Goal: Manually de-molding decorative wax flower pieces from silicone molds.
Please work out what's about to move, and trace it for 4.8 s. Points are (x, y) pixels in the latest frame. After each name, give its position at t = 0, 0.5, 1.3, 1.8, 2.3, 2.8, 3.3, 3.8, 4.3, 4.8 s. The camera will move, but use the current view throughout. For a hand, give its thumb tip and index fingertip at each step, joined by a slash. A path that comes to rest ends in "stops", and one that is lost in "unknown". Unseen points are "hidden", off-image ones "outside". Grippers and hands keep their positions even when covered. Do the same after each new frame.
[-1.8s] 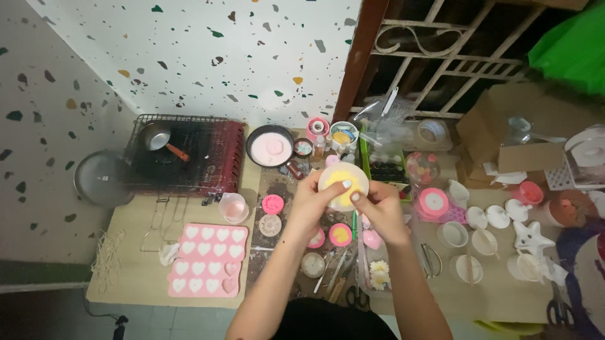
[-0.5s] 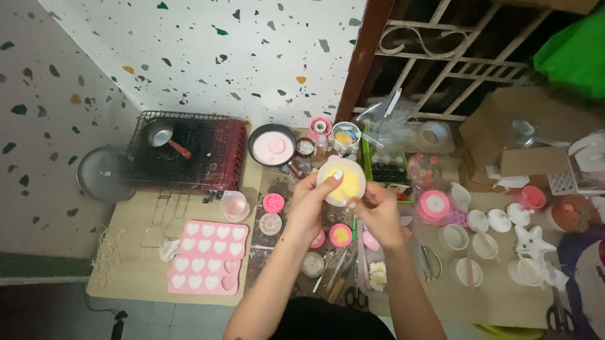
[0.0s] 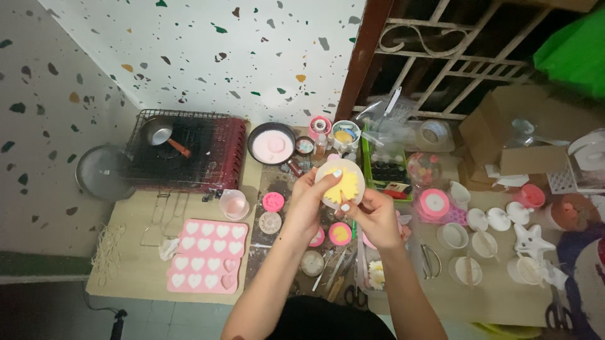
beige round silicone mold: (340, 183) (339, 187) (347, 191) (347, 197) (343, 185) (347, 182) (333, 202) (329, 205) (329, 199) (329, 199)
yellow wax flower: (341, 185) (341, 190) (353, 195) (355, 205) (350, 191) (360, 191) (393, 183) (419, 200) (422, 264) (407, 270)
left hand: (335, 175)/(337, 171) (332, 179)/(338, 176) (328, 179)/(337, 180) (326, 179)/(342, 182) (330, 184)/(334, 182) (335, 182)/(341, 184) (326, 196)/(325, 201) (324, 199)/(321, 192) (323, 203)/(321, 198) (270, 220)/(271, 213)
right hand: (346, 206)/(343, 196) (347, 207)/(344, 197) (371, 182)/(350, 176) (373, 185)/(349, 182) (363, 195)/(381, 179) (342, 196)/(373, 169) (406, 180)/(384, 169) (423, 195)/(401, 189) (417, 262)/(419, 255) (401, 276)/(399, 265)

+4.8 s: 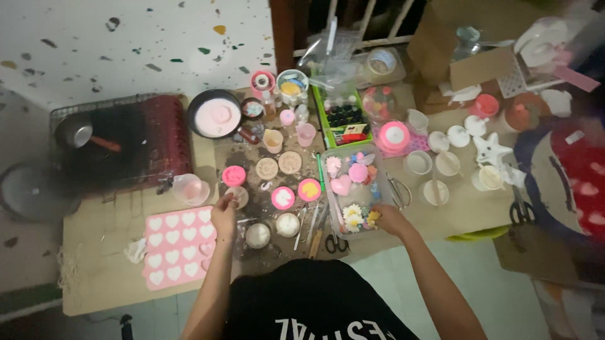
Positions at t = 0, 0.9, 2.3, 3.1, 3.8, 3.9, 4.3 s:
yellow wax flower: (374, 218) (354, 247) stops
pink round silicone mold: (309, 190) (294, 191) (295, 182) (295, 182) (301, 193) (300, 176) (310, 174)
yellow wax flower: (309, 190) (295, 190) (297, 183) (295, 184) (301, 197) (300, 177) (311, 174)
left hand: (233, 202)/(232, 194) (259, 209)/(261, 205) (295, 181)/(297, 169) (300, 184)/(299, 172) (306, 198)/(303, 184) (304, 183)/(303, 168) (309, 187)/(306, 165)
right hand: (374, 221)/(371, 211) (290, 206)/(293, 178) (312, 193)/(309, 178) (314, 183)/(313, 180) (320, 168)/(311, 174) (333, 157)/(316, 161) (327, 180)/(323, 172)

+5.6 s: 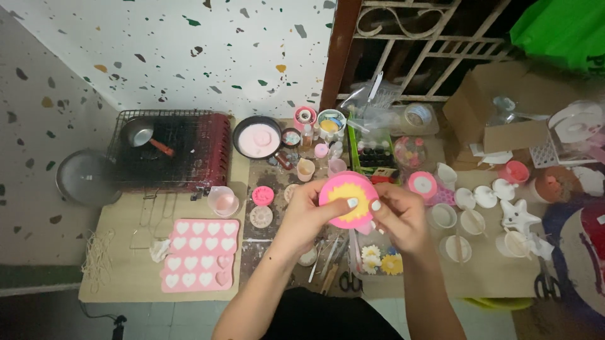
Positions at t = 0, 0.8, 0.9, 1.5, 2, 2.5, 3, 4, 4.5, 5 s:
pink round silicone mold: (349, 200) (345, 196) (343, 197) (338, 189) (335, 188) (339, 191) (340, 194) (341, 194) (349, 188) (345, 189)
yellow wax flower: (349, 201) (346, 197) (344, 198) (338, 190) (335, 189) (340, 193) (341, 194) (343, 194) (348, 190) (345, 186)
left hand: (350, 205)/(353, 190) (348, 198)/(349, 180) (348, 199)/(350, 185) (343, 191)/(338, 172) (340, 189)/(340, 173) (338, 189)/(337, 181) (339, 190)/(339, 181) (339, 190)/(340, 183) (321, 179)/(336, 178) (319, 176)/(334, 176)
right hand: (375, 203)/(365, 196) (370, 200)/(364, 197) (370, 197)/(359, 193) (359, 199)/(355, 191) (358, 200)/(353, 194) (355, 210)/(348, 195) (356, 213)/(349, 197) (359, 213)/(353, 196) (371, 200)/(362, 182) (365, 197)/(347, 180)

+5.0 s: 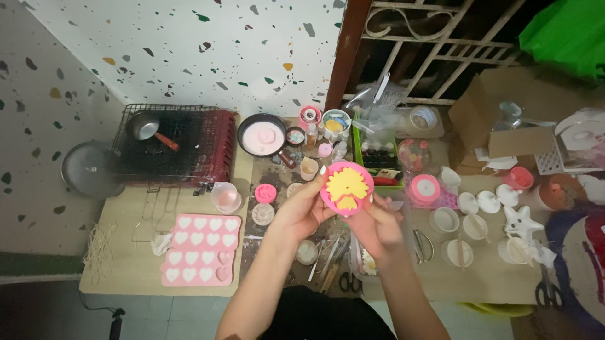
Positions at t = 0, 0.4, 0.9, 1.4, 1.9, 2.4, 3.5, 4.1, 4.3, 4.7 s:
pink round silicone mold: (347, 189) (337, 189) (338, 188) (339, 199) (332, 193) (326, 177) (343, 193) (331, 222) stops
yellow wax flower: (347, 185) (335, 190) (337, 190) (338, 198) (370, 174) (358, 199) (352, 223) (372, 228) (368, 231) (349, 211)
small yellow wax petal fragment: (347, 202) hidden hidden hidden (331, 200) (326, 187) hidden hidden hidden (341, 196)
left hand: (321, 175)/(337, 175) (320, 169)/(328, 178) (326, 175)/(330, 177) (324, 181)/(331, 181) (320, 183)/(321, 183) (314, 185)/(309, 170) (329, 194)/(329, 181) (327, 219)/(321, 216) (330, 221)/(325, 219) (341, 208)/(342, 193)
right hand: (367, 197)/(350, 180) (340, 208)/(360, 177) (334, 204)/(344, 178) (332, 212)/(346, 182) (367, 181)/(371, 160) (359, 194)/(349, 191) (343, 203)/(335, 204) (371, 212)/(365, 211) (365, 214)/(361, 216) (347, 194)/(341, 194)

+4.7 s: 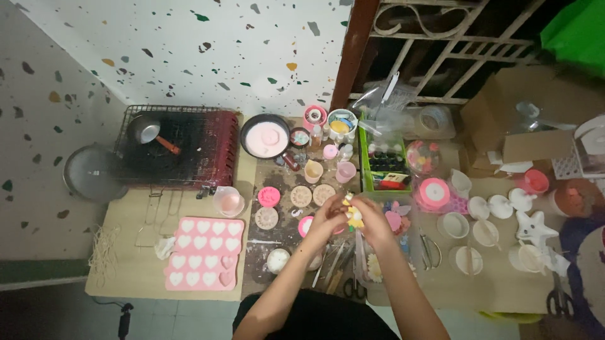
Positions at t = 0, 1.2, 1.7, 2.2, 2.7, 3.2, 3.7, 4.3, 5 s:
yellow wax flower: (354, 217) (328, 215) (332, 213) (334, 213) (333, 215) (334, 216) stops
small yellow wax petal fragment: (347, 201) (349, 207) (344, 207) (345, 205) (343, 209) (343, 212) stops
left hand: (346, 214)/(348, 199) (321, 215)/(331, 208) (326, 215)/(332, 205) (328, 216)/(330, 204) (328, 218)/(331, 208) (330, 217)/(332, 208) (330, 219)/(333, 207) stops
right hand: (353, 200)/(346, 199) (359, 212)/(358, 204) (356, 214)/(355, 199) (355, 214)/(355, 202) (352, 217)/(351, 206) stops

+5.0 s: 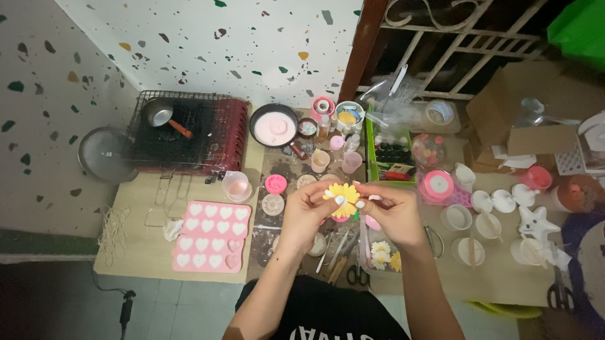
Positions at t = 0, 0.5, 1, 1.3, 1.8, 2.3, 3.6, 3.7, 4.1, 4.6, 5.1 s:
yellow wax flower: (342, 200) (343, 196) (343, 188) (343, 187) (346, 186) (357, 182) (404, 233) (401, 230) (400, 229) (395, 234) (395, 234)
left hand: (339, 200)/(341, 184) (339, 197)/(340, 183) (337, 188)/(334, 175) (338, 188)/(334, 174) (337, 185)/(335, 173) (316, 173)/(342, 173) (246, 203)/(249, 206) (243, 207)/(248, 209) (255, 219)/(259, 221) (263, 225)/(260, 225) (271, 225)/(271, 225)
right hand: (360, 202)/(358, 186) (361, 203)/(356, 181) (336, 208)/(367, 165) (338, 205)/(368, 164) (340, 201)/(370, 162) (349, 195)/(388, 166) (393, 238)/(418, 223) (391, 237)/(418, 219) (390, 230)/(402, 221) (315, 233)/(323, 214) (310, 229)/(318, 201)

